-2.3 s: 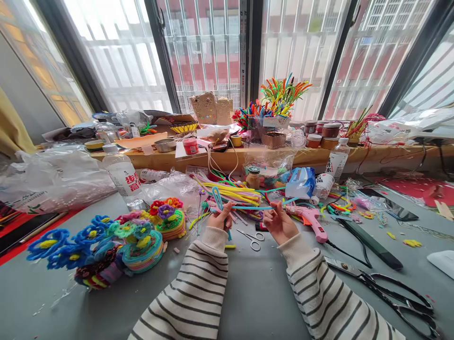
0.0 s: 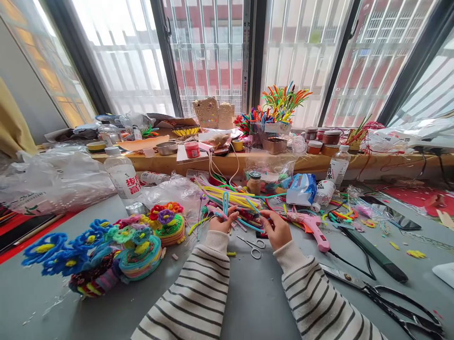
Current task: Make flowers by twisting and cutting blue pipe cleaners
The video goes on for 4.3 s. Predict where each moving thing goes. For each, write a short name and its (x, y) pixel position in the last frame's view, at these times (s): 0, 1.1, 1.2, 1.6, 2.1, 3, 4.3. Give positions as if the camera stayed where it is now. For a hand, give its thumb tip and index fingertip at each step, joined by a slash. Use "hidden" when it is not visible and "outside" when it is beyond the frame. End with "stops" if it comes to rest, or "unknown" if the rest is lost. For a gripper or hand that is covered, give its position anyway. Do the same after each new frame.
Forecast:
light blue pipe cleaner: (226, 205) (221, 206) (221, 206) (223, 206) (225, 207) (219, 204) (245, 216)
folded light blue pipe cleaner: (250, 221) (246, 223) (245, 223) (244, 222) (246, 222) (246, 221) (260, 223)
left hand: (238, 212)/(236, 208) (235, 213)/(232, 215) (235, 212)/(232, 216) (237, 214)/(234, 215) (236, 215)/(234, 218) (232, 211)/(230, 216) (252, 230)/(249, 234)
right hand: (262, 218)/(257, 215) (249, 234)/(248, 219) (251, 232)/(248, 222) (254, 230)/(248, 224) (256, 227)/(249, 221) (256, 226)/(252, 228) (271, 211)/(269, 213)

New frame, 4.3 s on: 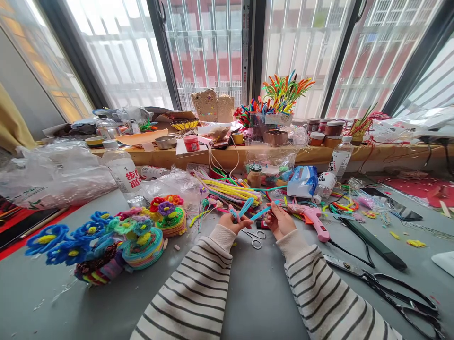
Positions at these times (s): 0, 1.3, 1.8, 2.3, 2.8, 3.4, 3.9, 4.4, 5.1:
light blue pipe cleaner: (245, 208) (248, 204) (252, 207) (256, 228) (254, 227) (245, 232) (250, 231) (250, 234) (247, 217)
folded light blue pipe cleaner: (260, 214) (251, 224) (252, 228) (264, 230) (259, 232) (260, 227) (252, 235) (251, 237) (251, 224)
left hand: (252, 221)/(249, 225) (250, 213)/(246, 219) (255, 219)/(249, 224) (251, 211)/(248, 214) (250, 211)/(249, 214) (255, 220)/(248, 217) (256, 219)/(252, 216) (258, 224)/(252, 217) (252, 216)/(247, 214)
right hand: (271, 202)/(269, 205) (261, 209)/(258, 206) (259, 210)/(257, 209) (265, 207)/(262, 206) (261, 208)/(260, 208) (261, 208)/(256, 210) (256, 211)/(256, 210) (259, 210)/(258, 211) (263, 209)/(261, 208)

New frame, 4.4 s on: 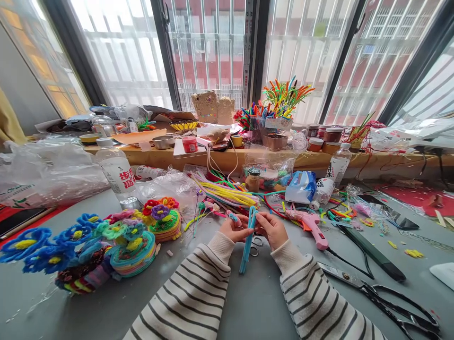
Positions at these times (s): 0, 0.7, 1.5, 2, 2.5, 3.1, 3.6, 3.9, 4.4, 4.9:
light blue pipe cleaner: (248, 241) (244, 223) (237, 221) (240, 226) (237, 226) (230, 223) (214, 217) (212, 215) (237, 230) (231, 219)
folded light blue pipe cleaner: (248, 244) (248, 230) (249, 228) (254, 231) (256, 224) (261, 218) (251, 220) (249, 223) (271, 208) (274, 222)
left hand: (255, 231)/(249, 223) (249, 222)/(244, 220) (241, 219)/(233, 213) (254, 228)/(250, 225) (250, 223)/(247, 223) (243, 215)/(239, 215) (224, 203)/(220, 203) (220, 202)/(216, 202) (253, 228)/(250, 230) (241, 215)/(238, 202)
right hand: (257, 215)/(255, 217) (261, 214)/(259, 214) (265, 217)/(266, 214) (265, 215)/(267, 213) (265, 214)/(266, 212) (265, 215)/(266, 213) (252, 222)/(249, 222) (250, 225)/(247, 228) (274, 207)/(273, 209) (277, 204)/(275, 206)

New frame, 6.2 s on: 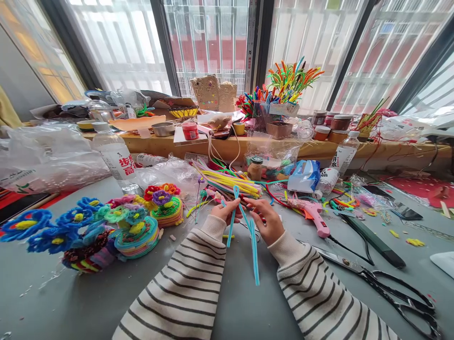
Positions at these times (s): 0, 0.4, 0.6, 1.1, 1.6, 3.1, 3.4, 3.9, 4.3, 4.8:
light blue pipe cleaner: (236, 204) (237, 219) (244, 215) (258, 203) (264, 201) (249, 165) (257, 199) (230, 233) (231, 235) (237, 230)
folded light blue pipe cleaner: (254, 246) (252, 247) (267, 206) (301, 202) (310, 193) (297, 185) (297, 183) (262, 204) (219, 221) (225, 228)
left hand: (241, 199)/(241, 208) (249, 207)/(237, 223) (251, 214)/(250, 223) (241, 213)/(238, 215) (234, 205)/(233, 209) (207, 187)/(208, 191) (203, 189)/(202, 193) (203, 186)/(202, 187) (207, 186)/(206, 186) (236, 201)/(239, 202)
right hand: (253, 214)/(244, 200) (251, 217)/(241, 212) (260, 206)/(258, 205) (280, 193)/(283, 197) (300, 189)/(303, 195) (303, 192)/(302, 194) (302, 192)/(301, 191) (262, 211)/(262, 208) (231, 217)/(223, 227) (233, 215)/(231, 225)

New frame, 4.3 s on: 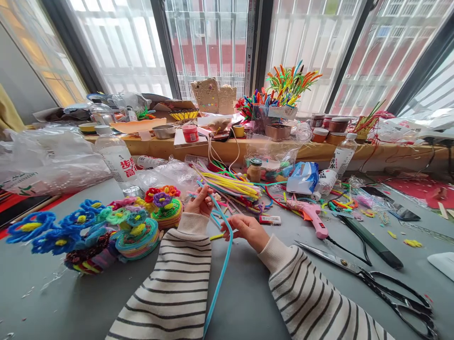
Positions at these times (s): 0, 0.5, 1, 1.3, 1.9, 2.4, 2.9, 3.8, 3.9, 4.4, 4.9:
light blue pipe cleaner: (231, 236) (237, 231) (230, 223) (235, 220) (237, 222) (234, 220) (233, 220) (232, 217) (232, 215) (266, 228) (253, 224)
folded light blue pipe cleaner: (219, 222) (224, 228) (226, 222) (218, 212) stops
light blue pipe cleaner: hidden hidden hidden hidden hidden hidden (269, 190) (334, 185) (341, 193) (275, 218) (269, 190)
left hand: (207, 188)/(206, 188) (236, 203)/(239, 204) (236, 193)/(234, 194) (238, 195)/(238, 196) (241, 195)/(242, 196) (236, 195)/(234, 196) (235, 196)/(234, 195) (232, 190)/(231, 192) (233, 188)/(235, 192) (268, 212)/(271, 217) (266, 209)/(265, 222)
right hand: (231, 219)/(223, 228) (233, 216)/(230, 227) (252, 199)/(251, 201) (256, 198)/(254, 197) (255, 196)/(253, 198) (266, 194)/(264, 196) (263, 197)/(264, 193) (437, 161)/(416, 165) (448, 157)/(421, 161) (280, 170)/(277, 167) (280, 174)/(275, 170)

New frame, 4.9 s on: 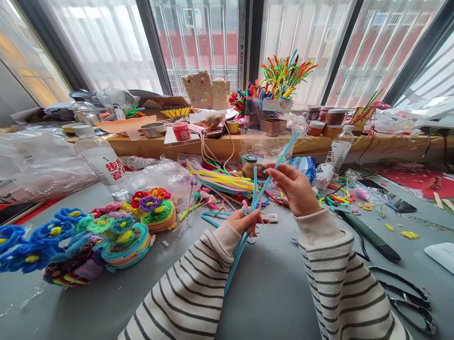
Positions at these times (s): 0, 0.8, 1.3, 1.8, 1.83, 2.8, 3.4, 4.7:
light blue pipe cleaner: (248, 225) (234, 226) (233, 228) (234, 229) (234, 229) (227, 227) (222, 225) (229, 234)
light blue pipe cleaner: (264, 189) (275, 185) (276, 197) (272, 201) (272, 201) (245, 201) (234, 204) (231, 202)
left hand: (261, 209)/(262, 222) (240, 202)/(240, 201) (241, 198)/(237, 200) (240, 198)/(237, 196) (240, 198)/(237, 195) (228, 193)/(225, 193) (219, 188)/(216, 193) (235, 197)/(234, 200)
right hand: (275, 172)/(270, 167) (293, 168)/(285, 167) (270, 182)/(269, 184) (264, 194)/(264, 198) (264, 195)/(264, 198) (247, 212)/(254, 207) (240, 209)/(249, 223) (238, 222)/(242, 235)

